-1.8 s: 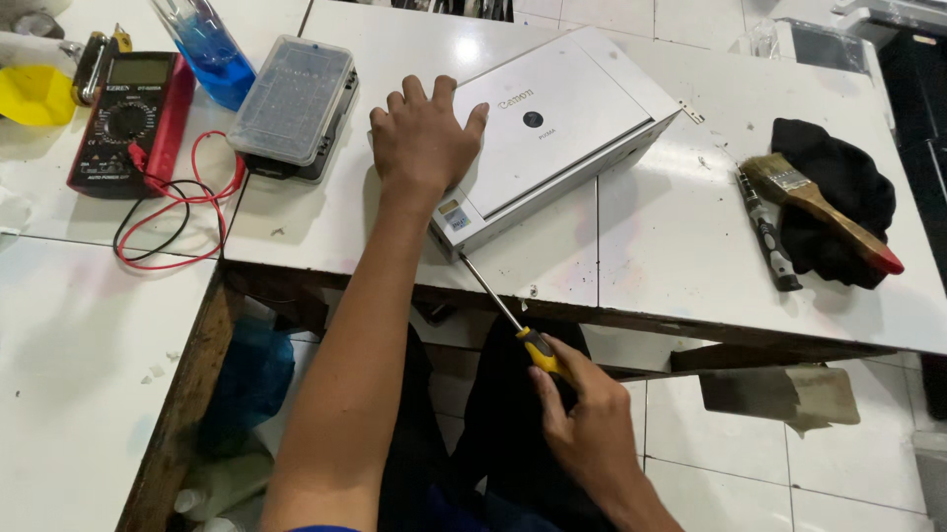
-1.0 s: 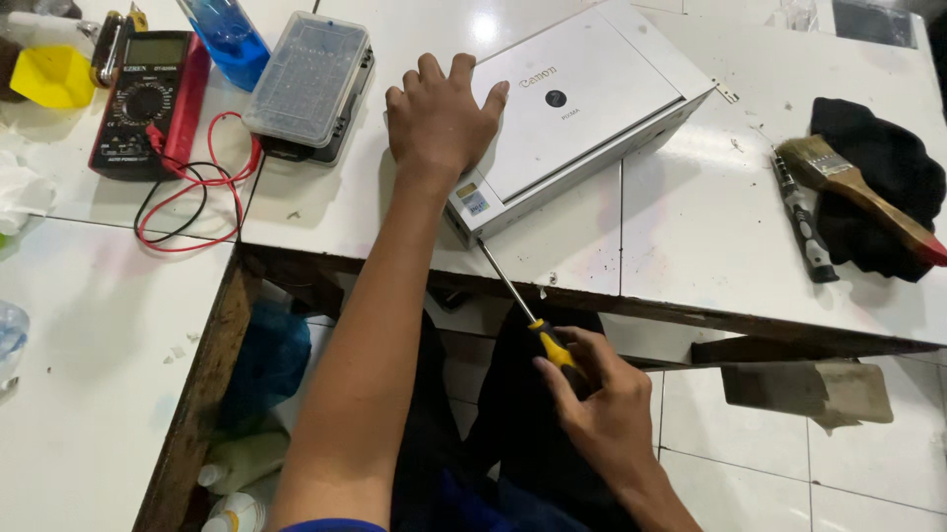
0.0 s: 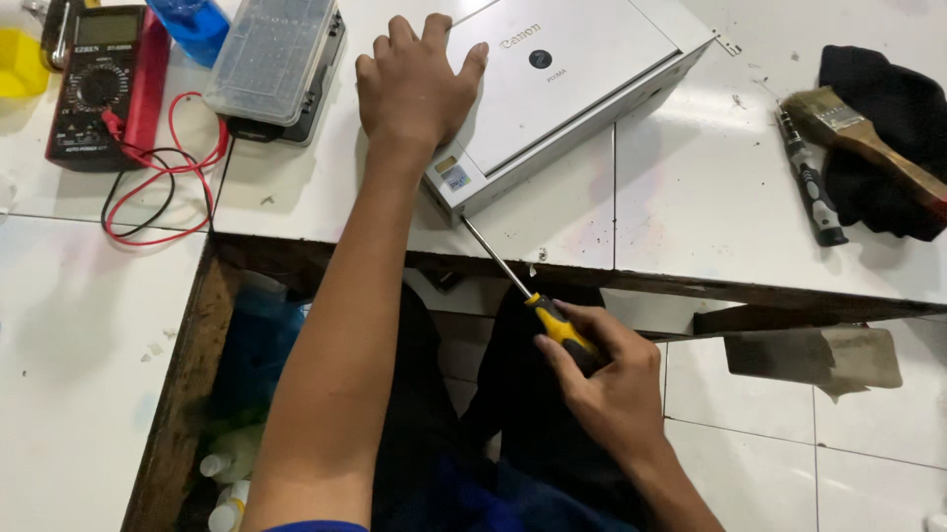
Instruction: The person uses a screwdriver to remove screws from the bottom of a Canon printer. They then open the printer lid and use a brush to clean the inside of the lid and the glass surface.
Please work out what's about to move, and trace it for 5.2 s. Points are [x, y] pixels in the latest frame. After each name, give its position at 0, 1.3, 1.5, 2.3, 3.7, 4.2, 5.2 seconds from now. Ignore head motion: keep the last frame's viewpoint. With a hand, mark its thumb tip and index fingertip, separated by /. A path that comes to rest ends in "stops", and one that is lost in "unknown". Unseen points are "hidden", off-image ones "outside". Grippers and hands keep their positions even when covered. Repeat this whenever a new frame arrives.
yellow and black screwdriver: [537, 303] [545, 310] [563, 299] [567, 313] [564, 312] [556, 316] [539, 326]
left hand: [480, 45]/[442, 28] [468, 54]/[433, 39] [508, 53]/[455, 9] [538, 55]/[508, 14] [533, 48]/[500, 3] stops
right hand: [539, 342]/[553, 309] [558, 352]/[570, 321] [573, 335]/[580, 285] [570, 350]/[591, 304] [568, 358]/[589, 315] [574, 345]/[560, 338] [569, 325]/[540, 357]

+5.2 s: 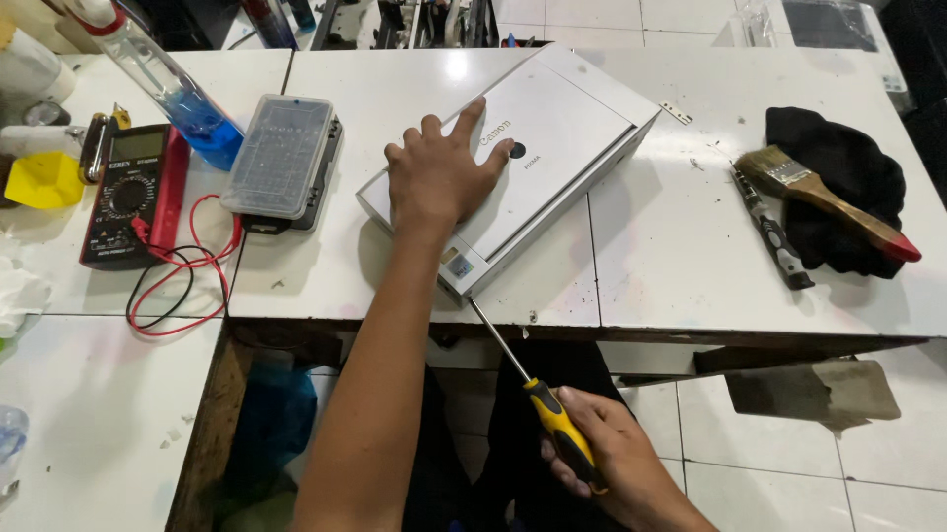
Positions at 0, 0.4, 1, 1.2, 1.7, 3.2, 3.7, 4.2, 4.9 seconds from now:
yellow and black screwdriver: [534, 389] [555, 373] [551, 370] [568, 364] [553, 387] [549, 387] [557, 372] [549, 380] [526, 384]
left hand: [507, 139]/[476, 101] [511, 140]/[480, 103] [502, 130]/[466, 89] [509, 137]/[475, 95] [509, 140]/[476, 102] [509, 143]/[477, 105] [507, 144]/[474, 108] [503, 145]/[474, 114] [467, 303]/[472, 265]
right hand: [562, 386]/[539, 420] [580, 419]/[577, 384] [570, 415]/[571, 375] [599, 394]/[591, 368] [556, 435]/[562, 392] [571, 433]/[590, 394] [581, 422]/[602, 390] [566, 428]/[584, 392] [553, 407]/[524, 396]

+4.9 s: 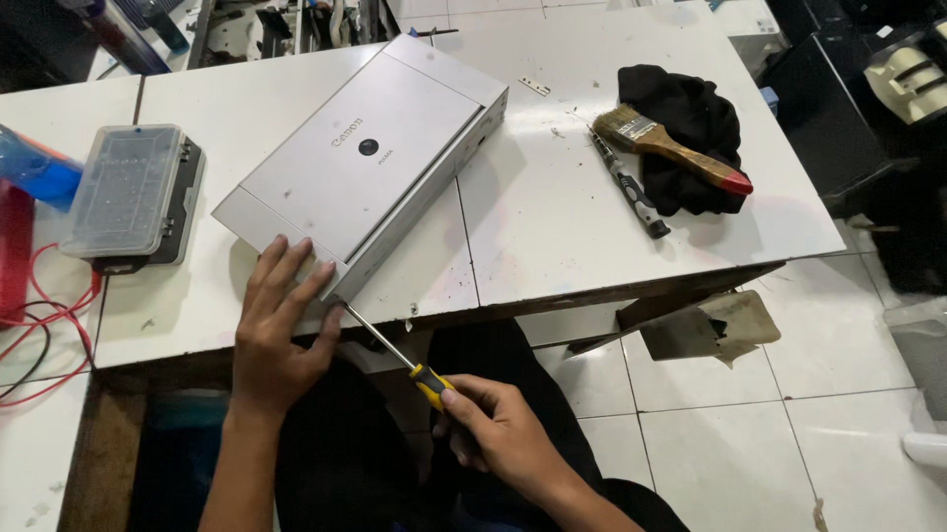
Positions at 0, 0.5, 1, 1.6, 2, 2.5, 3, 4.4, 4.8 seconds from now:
silver Canon portable printer: [368, 163] [368, 163] [360, 154] [353, 153] [354, 148] [360, 155] stops
yellow and black screwdriver: [419, 374] [468, 357] [476, 356] [463, 352] [493, 323] [552, 187] [541, 200] [537, 209] [539, 208]
left hand: [340, 304]/[332, 265] [315, 300]/[307, 267] [310, 300]/[309, 255] [309, 297]/[305, 252] [300, 298]/[275, 254] [148, 321]/[133, 305] [155, 322]/[150, 321] [470, 253]/[470, 248] [468, 245]/[467, 240]
right hand: [445, 391]/[421, 386] [489, 383]/[474, 370] [499, 382]/[481, 369] [487, 379]/[473, 364] [522, 352]/[513, 331] [566, 216]/[577, 189] [549, 234]/[560, 202] [548, 235]/[564, 209] [550, 230]/[569, 208]

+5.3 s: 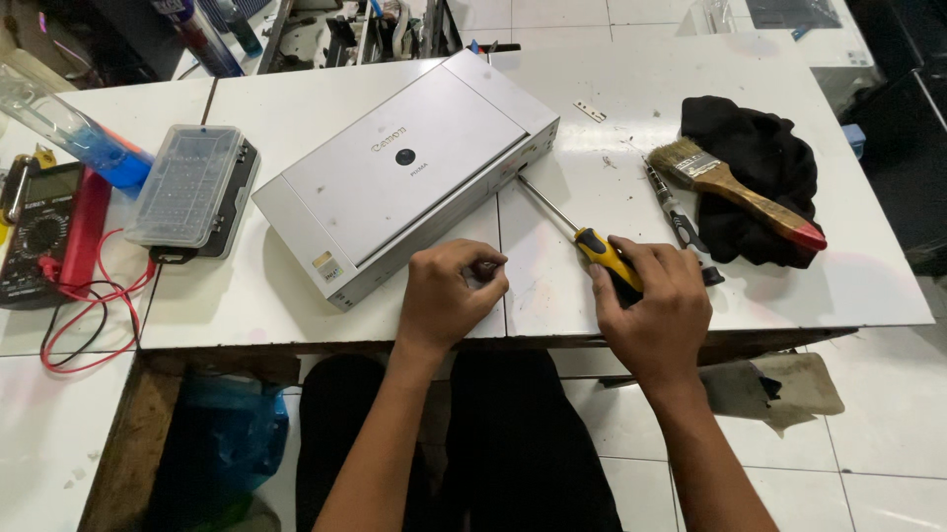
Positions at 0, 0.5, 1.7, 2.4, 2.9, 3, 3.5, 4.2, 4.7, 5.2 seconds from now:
silver Canon portable printer: [408, 171] [408, 171] [410, 173] [412, 194] [421, 220] [429, 208] [429, 208] [441, 209] stops
yellow and black screwdriver: [584, 236] [588, 240] [621, 220] stops
left hand: [504, 265]/[503, 261] [488, 251]/[488, 240] [374, 238]/[341, 187] [373, 298]/[330, 266] [498, 456]/[441, 375] [414, 392]/[396, 342] [373, 240]/[426, 215] [391, 241]/[440, 209] [371, 65]/outside [379, 20]/[377, 82]
right hand: [596, 263]/[619, 241] [600, 267]/[619, 239] [520, 275]/[513, 258] [552, 235]/[546, 228] [557, 173]/[554, 168] [558, 165]/[553, 159] [550, 140]/[546, 135] [552, 143]/[548, 138] [591, 178]/[585, 177] [563, 196]/[561, 193]

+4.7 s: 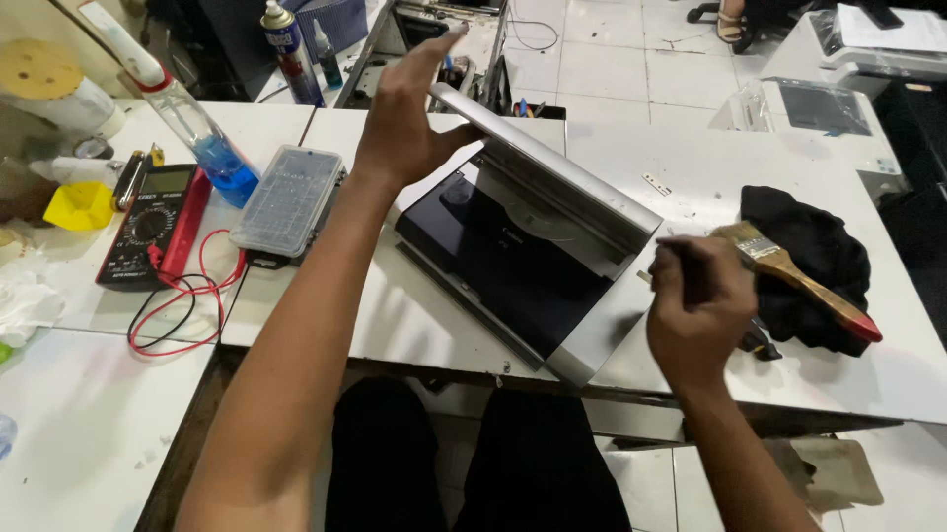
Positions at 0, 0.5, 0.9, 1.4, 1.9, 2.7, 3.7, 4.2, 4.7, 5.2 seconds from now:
silver Canon portable printer: [525, 251] [518, 251] [506, 258] stops
wooden paintbrush with red tip: [795, 275] [795, 275] [795, 275] [795, 275] [795, 275] [790, 275] [468, 171] [515, 177] [447, 160] [657, 160]
left hand: [483, 125]/[462, 36] [486, 87]/[469, 135] [450, 112]/[427, 157] [431, 229]/[405, 185] [573, 358]/[586, 350] [588, 354]/[584, 335] [390, 217]/[387, 198] [388, 222]/[398, 194] [401, 228]/[411, 196] [399, 225]/[409, 196]
right hand: [668, 246]/[663, 245] [635, 257]/[634, 255] [616, 241]/[611, 233] [683, 267]/[683, 260] [668, 314]/[668, 304] [791, 276]/[790, 244] [471, 176]/[481, 176] [523, 158]/[522, 172] [474, 145]/[473, 144] [653, 163]/[650, 159]

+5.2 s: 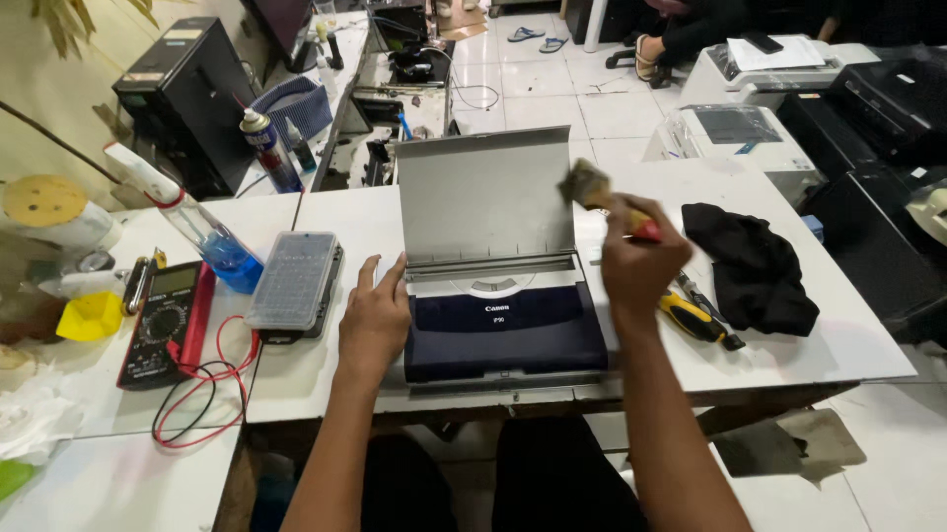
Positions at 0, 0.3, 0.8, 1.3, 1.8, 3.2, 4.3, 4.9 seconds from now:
wooden paintbrush with red tip: [610, 202] [669, 222] [629, 218] [652, 244] [616, 256] [610, 223] [516, 319] [455, 304]
left hand: [401, 285]/[405, 258] [400, 283]/[404, 258] [400, 283]/[404, 258] [400, 283]/[404, 259] [401, 283]/[405, 259] [401, 282]/[405, 260] [393, 292]/[388, 266] [383, 306]/[371, 281]
right hand: [608, 203]/[605, 200] [657, 213]/[656, 212] [644, 213]/[644, 206] [658, 234]/[658, 238] [612, 229]/[619, 255] [602, 200]/[608, 221] [524, 308]/[522, 317] [453, 294]/[452, 310]

